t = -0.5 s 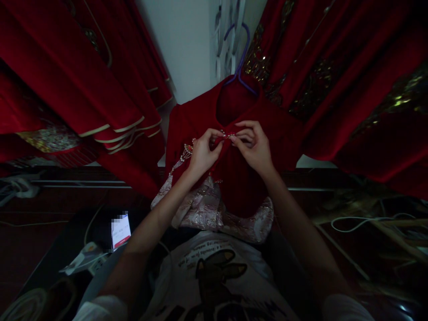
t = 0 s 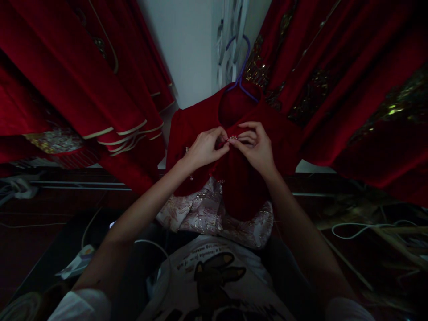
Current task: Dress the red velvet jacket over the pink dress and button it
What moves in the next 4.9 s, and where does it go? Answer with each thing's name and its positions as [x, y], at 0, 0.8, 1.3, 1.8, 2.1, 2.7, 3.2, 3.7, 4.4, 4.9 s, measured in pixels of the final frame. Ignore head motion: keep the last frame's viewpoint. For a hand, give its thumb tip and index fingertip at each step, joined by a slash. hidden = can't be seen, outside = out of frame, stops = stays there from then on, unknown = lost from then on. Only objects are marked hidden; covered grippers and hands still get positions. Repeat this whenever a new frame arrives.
left hand: [228, 144]/[227, 142] [228, 142]/[232, 143] [233, 143]/[236, 140] [213, 160]/[215, 159] [195, 161]/[194, 152] [196, 156]/[197, 150] [200, 152]/[198, 148] [199, 153]/[199, 147] [190, 177]/[195, 173] [196, 180]/[197, 177]
right hand: [232, 141]/[239, 127] [224, 159]/[243, 131] [240, 161]/[241, 140] [258, 177]/[260, 159] [227, 173]/[226, 166] [206, 156]/[202, 148] [204, 150]/[199, 145] [203, 149]/[198, 145] [219, 179]/[217, 176] [209, 183]/[214, 180]

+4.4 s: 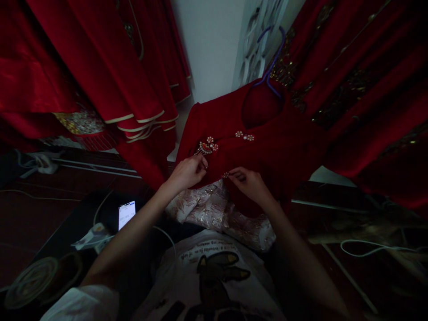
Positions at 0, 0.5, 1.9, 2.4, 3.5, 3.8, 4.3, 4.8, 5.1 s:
red velvet jacket: [245, 145] [244, 145] [244, 146] [245, 146] [245, 146] [246, 147] [250, 149] stops
left hand: [202, 172]/[207, 168] [207, 175]/[208, 173] [205, 171]/[207, 166] [207, 174]/[206, 171] [213, 175]/[209, 174] [211, 147]/[214, 143] [214, 147]/[214, 146] [216, 143]/[218, 143] [241, 141]/[246, 136]
right hand: [231, 176]/[230, 174] [220, 180]/[225, 177] [221, 171]/[222, 170] [224, 175]/[222, 172] [215, 177]/[215, 176] [224, 182]/[224, 181] [227, 182]/[227, 182] [233, 189]/[234, 188] [241, 201]/[242, 198]

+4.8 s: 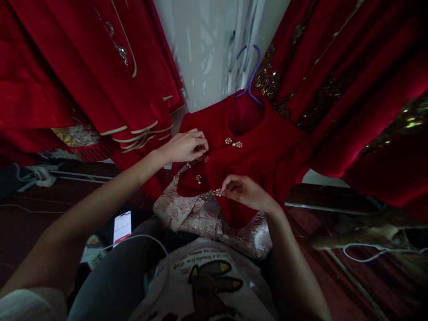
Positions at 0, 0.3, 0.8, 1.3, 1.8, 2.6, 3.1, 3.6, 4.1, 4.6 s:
red velvet jacket: [238, 155] [239, 156] [245, 158] [243, 160] [240, 163] [235, 122] [236, 123] [238, 120] [227, 146] [177, 182]
pink brocade dress: [204, 219] [204, 219] [204, 219] [204, 219] [204, 219] [204, 219] [204, 219] [204, 219] [222, 192] [223, 194]
left hand: [206, 150]/[207, 149] [229, 147]/[233, 142] [236, 146]/[236, 143] [233, 145]/[237, 148] [215, 132]/[221, 118] [179, 114]/[180, 111] [182, 120]/[183, 115] [187, 116]/[188, 113] [186, 118]/[191, 124] [190, 118]/[190, 117]
right hand: [222, 194]/[223, 193] [230, 205]/[231, 202] [249, 217]/[251, 212] [245, 202]/[241, 194] [232, 126]/[240, 122] [295, 138]/[297, 126] [261, 158]/[280, 141] [297, 119]/[308, 106] [310, 125]/[309, 129] [316, 130]/[314, 125]

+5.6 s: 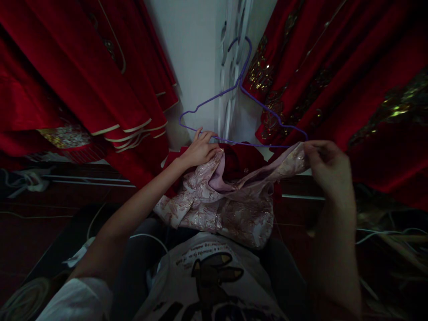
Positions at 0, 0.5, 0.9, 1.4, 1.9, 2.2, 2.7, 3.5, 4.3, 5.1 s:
pink brocade dress: [221, 201] [218, 203] [215, 198] [220, 196] [222, 195] [222, 195] [221, 195] [222, 194] [220, 190] [219, 187]
left hand: [219, 149]/[218, 150] [213, 147]/[211, 148] [209, 140]/[207, 142] [208, 143]/[208, 145] [205, 139]/[205, 141] [211, 143]/[211, 145] [211, 145]/[211, 147] [218, 149]/[216, 152] [207, 131]/[207, 137] [167, 121]/[168, 128]
right hand: [307, 147]/[304, 144] [283, 205]/[269, 187] [256, 224]/[249, 198] [310, 158]/[306, 148] [311, 152]/[323, 150] [303, 151]/[316, 147] [305, 140]/[322, 136] [293, 125]/[289, 127] [285, 116]/[282, 116] [288, 113]/[284, 112]

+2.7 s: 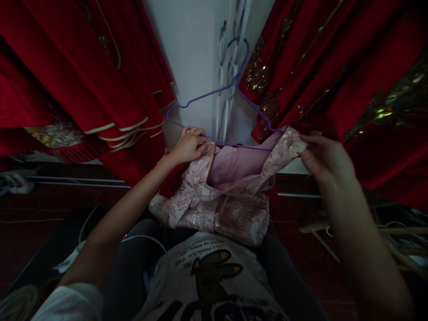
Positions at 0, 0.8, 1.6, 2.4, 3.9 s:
red velvet jacket: [173, 182] [173, 182] [173, 182] [173, 182] [190, 139]
left hand: [209, 144]/[209, 146] [217, 148]/[214, 151] [205, 131]/[205, 136] [164, 120]/[166, 127] [215, 112]/[209, 126]
right hand: [300, 140]/[316, 136] [289, 126]/[285, 127] [282, 117]/[278, 116] [284, 114]/[280, 112] [276, 121]/[276, 114]

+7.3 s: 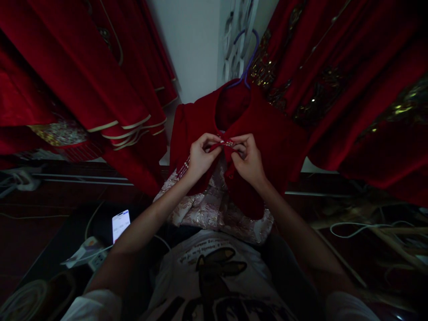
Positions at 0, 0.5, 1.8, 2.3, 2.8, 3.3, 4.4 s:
left hand: [222, 147]/[219, 142] [226, 146]/[225, 142] [233, 142]/[235, 143] [225, 152]/[236, 142] [195, 156]/[197, 149] [201, 161]/[195, 150] [202, 153]/[201, 148]
right hand: [232, 153]/[234, 141] [234, 141]/[234, 136] [235, 150]/[238, 130] [237, 167]/[242, 136] [280, 160]/[280, 142] [228, 171]/[215, 158] [207, 152]/[204, 147]

